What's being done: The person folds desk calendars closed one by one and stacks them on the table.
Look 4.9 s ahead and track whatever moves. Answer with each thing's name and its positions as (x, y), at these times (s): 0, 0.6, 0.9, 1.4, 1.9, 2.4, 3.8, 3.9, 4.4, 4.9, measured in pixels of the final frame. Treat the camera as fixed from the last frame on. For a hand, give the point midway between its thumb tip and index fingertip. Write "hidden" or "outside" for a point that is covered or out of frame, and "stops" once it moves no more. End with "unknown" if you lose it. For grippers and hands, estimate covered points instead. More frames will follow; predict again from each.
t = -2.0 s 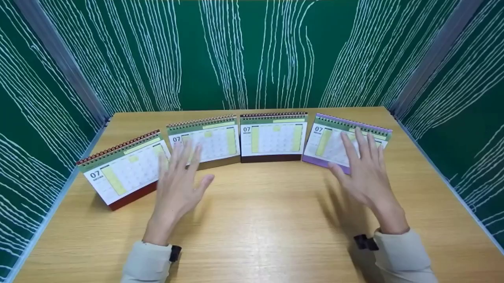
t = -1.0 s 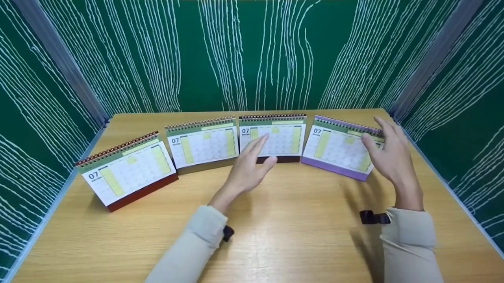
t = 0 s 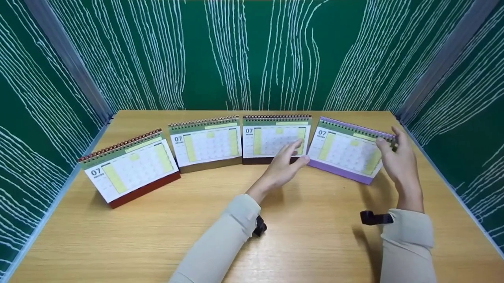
right hand: (398, 129) (400, 136) (399, 136) (401, 136) (400, 135) (400, 130) (403, 122) (405, 122) (415, 127) (414, 131)

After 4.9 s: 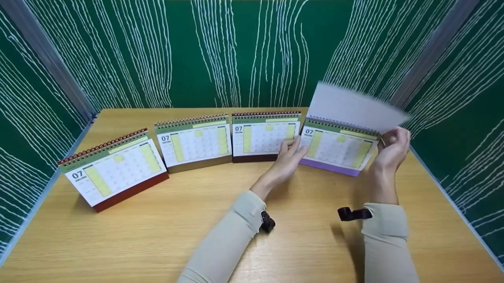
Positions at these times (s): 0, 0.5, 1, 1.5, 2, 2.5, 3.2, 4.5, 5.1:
purple desk calendar: (338, 144) (338, 144) (340, 144) (337, 146) (337, 146) (338, 146) (345, 148) (300, 157) (274, 166)
left hand: (312, 139) (305, 135) (303, 134) (311, 138) (314, 140) (314, 140) (318, 138) (271, 141) (247, 149)
right hand: (402, 127) (392, 129) (390, 129) (383, 131) (382, 130) (384, 131) (391, 130) (346, 129) (318, 139)

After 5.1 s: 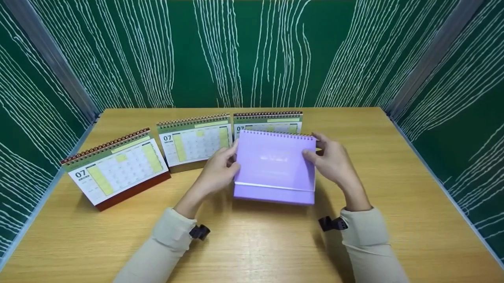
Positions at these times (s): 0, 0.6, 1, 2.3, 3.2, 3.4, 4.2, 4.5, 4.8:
purple desk calendar: (276, 167) (265, 170) (263, 172) (261, 181) (261, 188) (261, 189) (261, 193) stops
left hand: (248, 149) (238, 151) (237, 153) (238, 157) (240, 164) (240, 165) (242, 172) (242, 173) (240, 169)
right hand: (319, 140) (307, 143) (306, 144) (302, 152) (299, 160) (299, 162) (297, 168) stops

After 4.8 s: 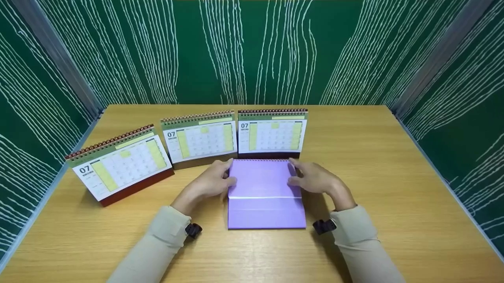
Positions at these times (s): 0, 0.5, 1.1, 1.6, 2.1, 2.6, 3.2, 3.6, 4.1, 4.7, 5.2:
left hand: (244, 166) (248, 159) (255, 168) (260, 174) (261, 176) (262, 177) (261, 177) (262, 178) (261, 178) (251, 171) (240, 171)
right hand: (298, 166) (294, 155) (281, 167) (279, 174) unknown

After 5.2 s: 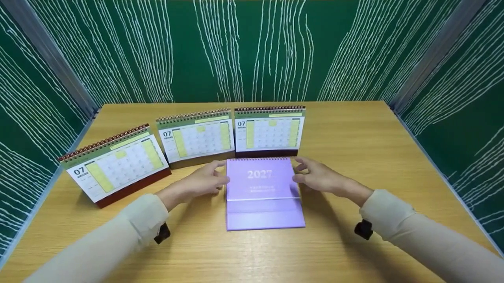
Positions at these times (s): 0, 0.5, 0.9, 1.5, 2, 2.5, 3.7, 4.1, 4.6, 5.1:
purple desk calendar: (264, 193) (264, 193) (264, 193) (264, 193) (263, 192) (263, 193) (262, 189) (264, 185) (270, 182) (290, 180)
left hand: (238, 169) (233, 173) (233, 174) (239, 177) (241, 176) (239, 178) (241, 172) (240, 169) (244, 165) (265, 162)
right hand: (304, 166) (308, 173) (309, 174) (307, 174) (303, 174) (303, 173) (301, 167) (304, 162) (310, 159) (330, 158)

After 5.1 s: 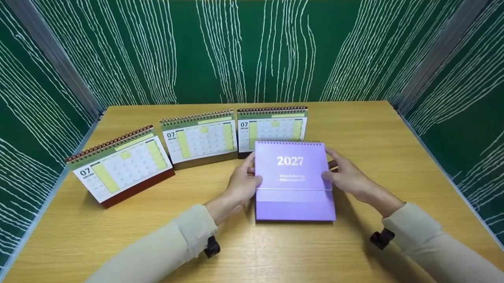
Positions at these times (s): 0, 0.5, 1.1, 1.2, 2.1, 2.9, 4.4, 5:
purple desk calendar: (293, 180) (318, 176) (342, 173) (343, 173) (342, 171) (340, 169) (340, 173) (340, 173)
left hand: (268, 163) (292, 161) (314, 160) (316, 159) (315, 161) (317, 164) (310, 159) (267, 137)
right hand: (333, 159) (357, 156) (378, 155) (380, 155) (380, 154) (377, 153) (379, 150) (351, 128)

